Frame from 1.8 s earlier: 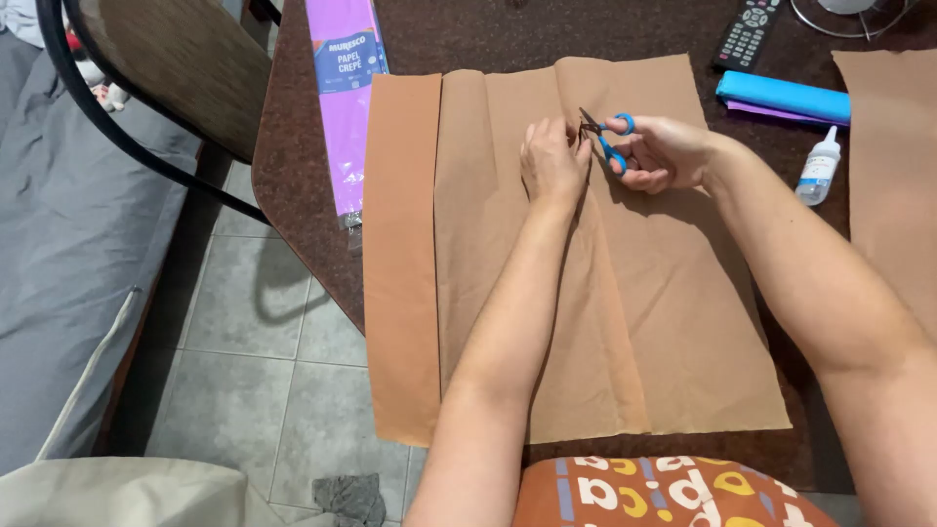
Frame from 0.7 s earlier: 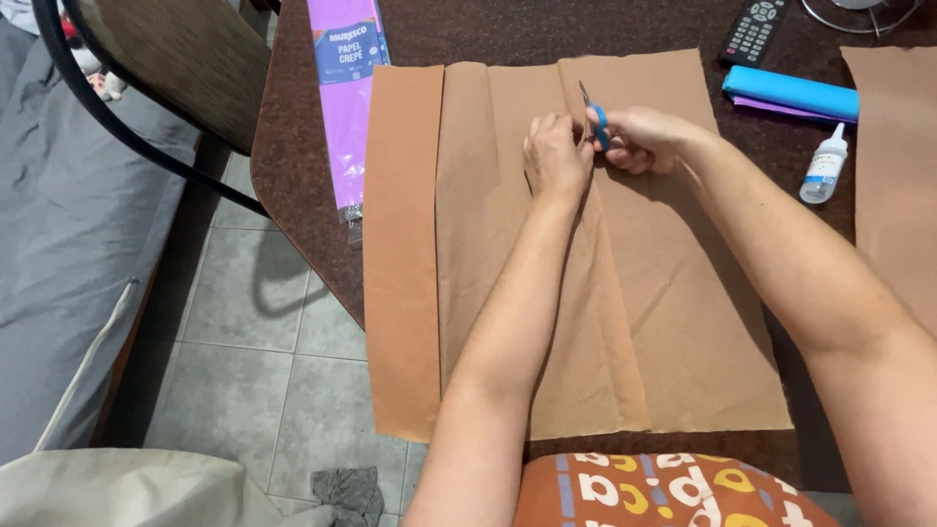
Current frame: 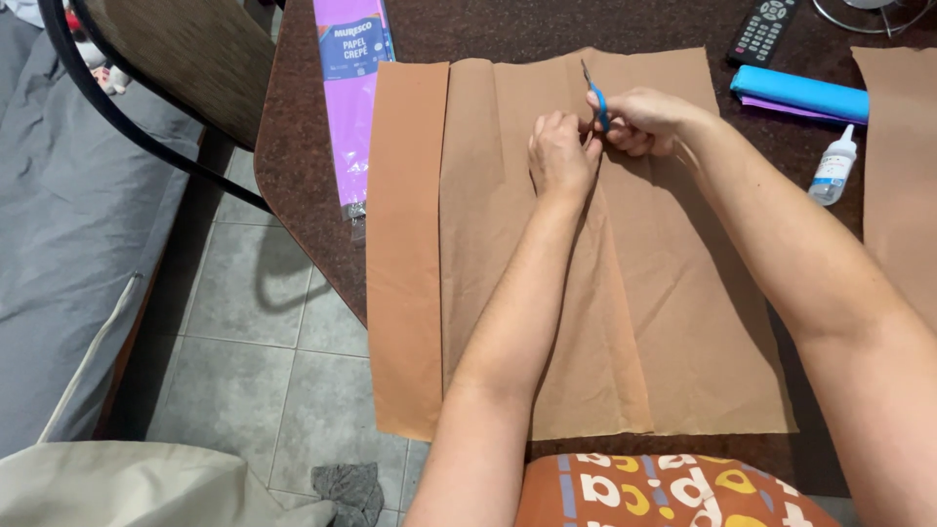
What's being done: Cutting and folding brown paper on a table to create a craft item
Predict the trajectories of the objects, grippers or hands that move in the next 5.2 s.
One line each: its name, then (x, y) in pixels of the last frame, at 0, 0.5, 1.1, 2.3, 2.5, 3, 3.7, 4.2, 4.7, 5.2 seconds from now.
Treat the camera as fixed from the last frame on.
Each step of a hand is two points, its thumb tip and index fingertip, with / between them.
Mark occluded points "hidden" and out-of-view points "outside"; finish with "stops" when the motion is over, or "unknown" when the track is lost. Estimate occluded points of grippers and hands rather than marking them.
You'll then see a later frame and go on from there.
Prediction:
blue-handled scissors: (597, 100) (594, 84) (755, 66) (873, 265) outside outside (619, 301) (722, 193) (723, 108) (759, 443)
brown paper sheet with folded edge: (539, 249) (538, 246) (495, 252) (518, 266) (518, 266) (518, 266) (519, 269) (612, 272) (609, 252) (616, 296)
narrower brown paper piece: hidden hidden (690, 250) (860, 311) outside outside (920, 351) stops
left hand: (597, 136)/(584, 134) (599, 136)/(584, 138) (597, 137)/(591, 138) (811, 223)/(767, 132) outside (761, 282)/(763, 221) (530, 403)/(511, 342) (603, 372)/(592, 308) (610, 308)/(593, 234) (584, 439)/(579, 381)
right hand: (583, 96)/(600, 128) (581, 71)/(594, 111) (740, 53)/(733, 105) (895, 273)/(909, 266) outside outside (632, 328)/(644, 311) (711, 213)/(725, 218) (718, 115)/(708, 122) (747, 468)/(731, 410)

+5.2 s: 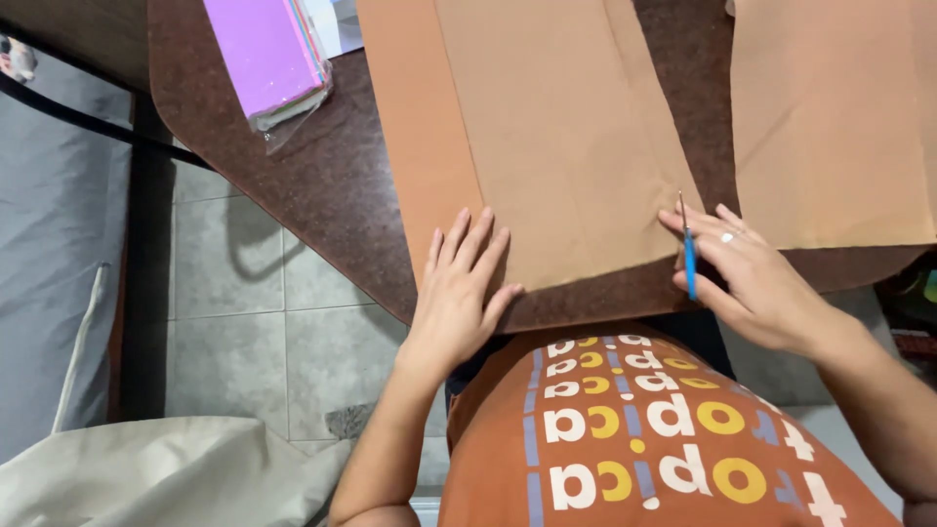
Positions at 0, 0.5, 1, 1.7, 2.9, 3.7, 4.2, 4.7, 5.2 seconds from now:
blue-handled scissors: (688, 252) (646, 274) (608, 256) (805, 205) (683, 204) (339, 71) (427, 101) (595, 45) (578, 80)
brown paper sheet with folded edge: (527, 132) (522, 107) (515, 109) (500, 100) (423, 82) (304, 110) (380, 114) (580, 82) (552, 80)
left hand: (519, 286)/(507, 231) (562, 254)/(553, 233) (564, 242)/(558, 225) (583, 242)/(570, 218) (365, 16)/outside outside (298, 82)/(275, 1) (452, 153)/(431, 99) (492, 110)/(462, 47)
right hand: (678, 277)/(661, 229) (661, 280)/(655, 341) (636, 252)/(610, 314) (795, 218)/(782, 223) (683, 228)/(677, 230) (337, 109)/(374, 78) (436, 126)/(467, 106) (614, 71)/(639, 31) (584, 116)/(609, 79)

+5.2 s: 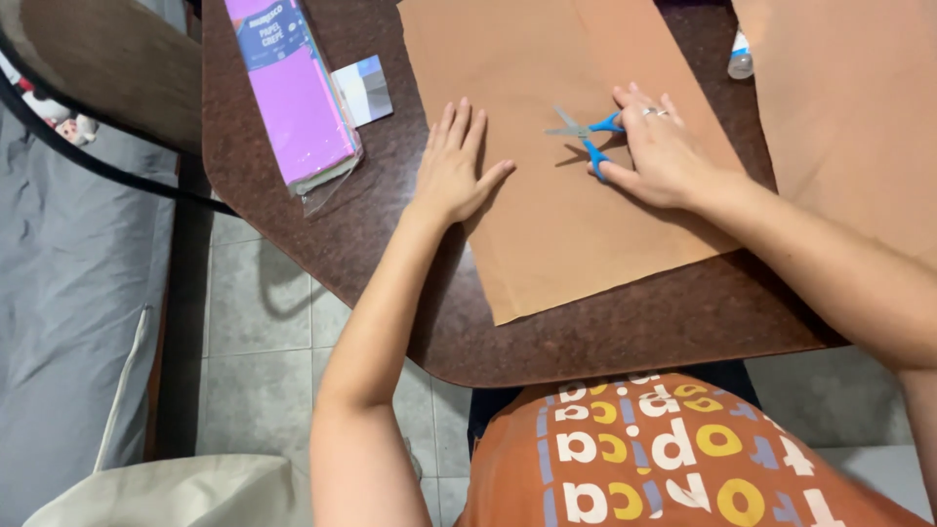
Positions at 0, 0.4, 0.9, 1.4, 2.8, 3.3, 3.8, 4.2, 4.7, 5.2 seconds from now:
blue-handled scissors: (589, 136) (776, 42) outside hidden (630, 234) (628, 234) (702, 316) (674, 331) (655, 325) (693, 337)
brown paper sheet with folded edge: (564, 146) (584, 132) (584, 132) (584, 132) (621, 130) (620, 132) (640, 161) stops
narrower brown paper piece: (852, 117) (852, 117) (906, 90) (698, 115) (513, 157) (506, 161) (515, 166) (519, 184) stops
left hand: (510, 164)/(481, 110) (555, 158)/(540, 107) (786, 12)/(773, 3) (606, 15)/outside (463, 117)/(430, 31) (455, 121)/(413, 23) (596, 317)/(595, 269) (651, 345)/(632, 294) (635, 333)/(629, 291) (610, 304)/(615, 298)
right hand: (596, 169)/(618, 134) (756, 61)/(774, 50) outside unknown

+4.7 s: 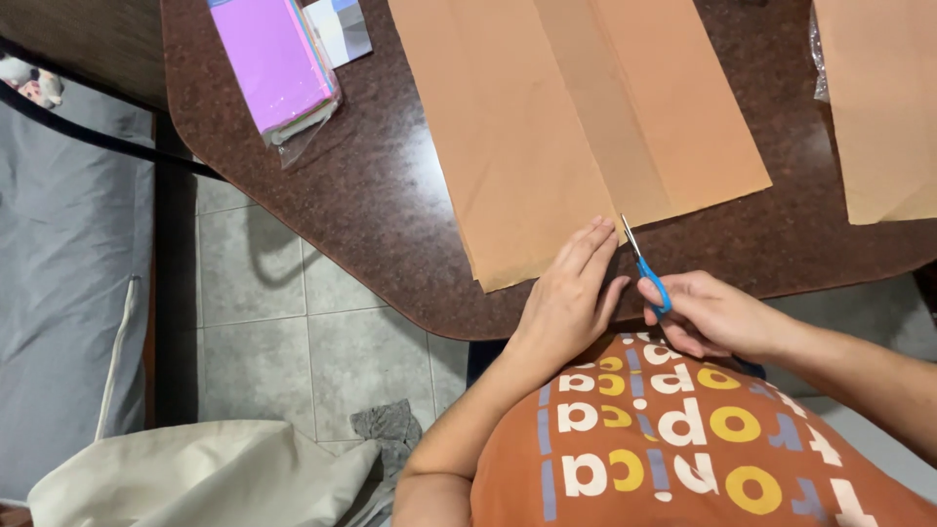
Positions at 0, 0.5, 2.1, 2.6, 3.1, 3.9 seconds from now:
blue-handled scissors: (646, 269) (684, 279) outside (747, 82) (731, 210) (670, 262)
brown paper sheet with folded edge: (632, 95) (632, 95) (632, 95) (632, 95) (581, 95) (581, 104)
narrower brown paper piece: (501, 117) (496, 119) (672, 68) (753, 69) (894, 71) (894, 71)
left hand: (624, 276)/(619, 232) (599, 248)/(605, 241) (600, 250)/(591, 220) (602, 253)/(594, 228) (597, 257)/(587, 247) (614, 233)/(613, 234)
right hand: (646, 282)/(651, 324) (690, 292)/(692, 338) outside unknown

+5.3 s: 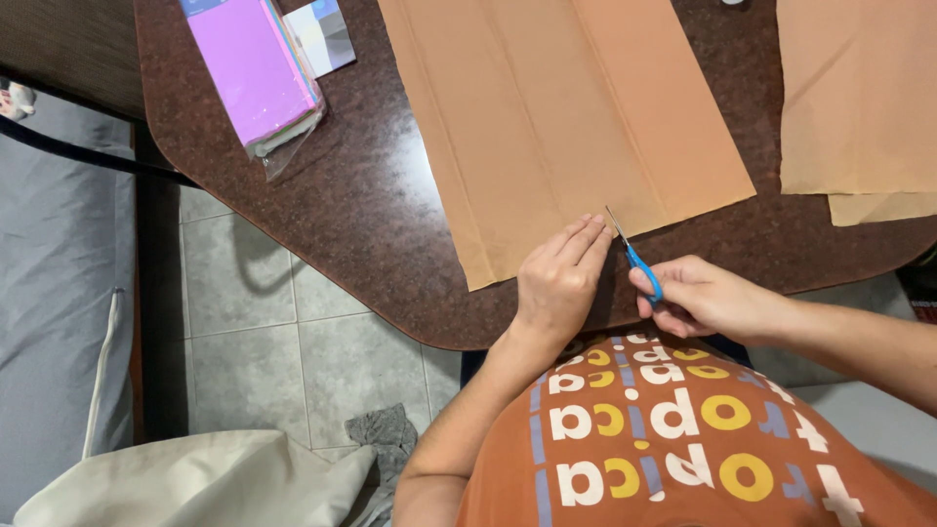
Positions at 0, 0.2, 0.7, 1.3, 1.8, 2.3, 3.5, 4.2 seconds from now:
blue-handled scissors: (634, 258) (630, 245) (625, 234) (617, 218) (611, 209) (604, 194) (587, 165) (575, 149)
brown paper sheet with folded edge: (561, 114) (559, 113) (558, 112) (555, 112) (553, 112) (550, 113) (545, 113) (537, 108)
right hand: (634, 270)/(645, 315) (631, 255)/(640, 305) (624, 246)/(631, 292) (615, 232)/(621, 273) (609, 224)/(618, 261) (599, 203)/(608, 246) (575, 173)/(597, 208) (564, 157)/(598, 194)

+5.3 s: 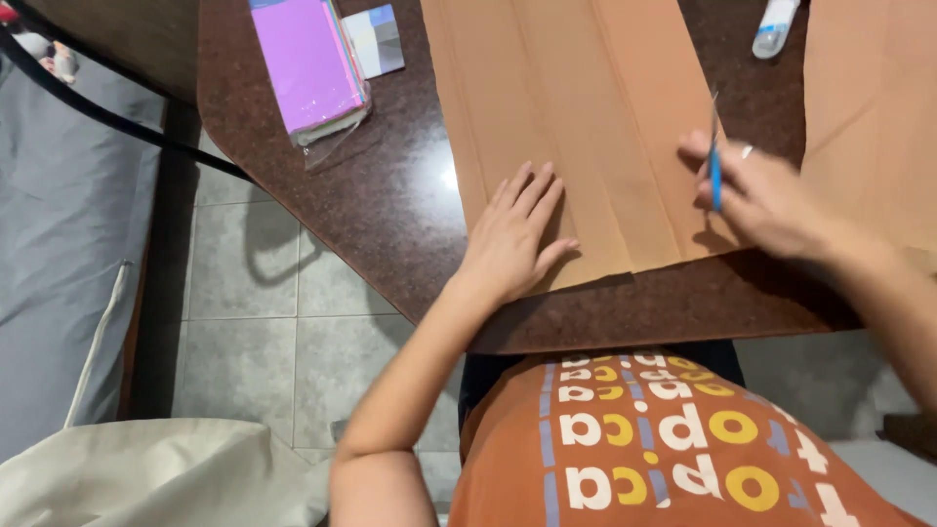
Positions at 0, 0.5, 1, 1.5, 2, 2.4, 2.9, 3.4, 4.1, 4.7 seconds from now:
blue-handled scissors: (714, 164) (715, 248) (658, 252) (650, 250) (628, 235) (625, 225) (623, 215) (617, 206) (679, 204) (676, 176)
brown paper sheet with folded edge: (578, 135) (592, 189) (592, 172) (592, 177) (587, 176) (588, 174) (589, 173) (596, 174) (600, 179) (610, 207)
left hand: (576, 247)/(559, 187) (603, 321)/(584, 250) (603, 261)/(597, 260) (604, 248)/(600, 251) (604, 260)/(605, 255) (606, 262)/(607, 257) (610, 267)/(610, 262) (616, 275)/(615, 269) (619, 275)/(604, 257) (593, 273)/(571, 190)
right hand: (704, 189)/(688, 143) (706, 276)/(707, 273) (661, 255)/(678, 312) (650, 246)/(666, 307) (624, 242)/(633, 286) (620, 235)/(631, 275) (619, 226)/(633, 261) (611, 217)/(635, 244) (668, 209)/(705, 238) (671, 207)/(672, 141)

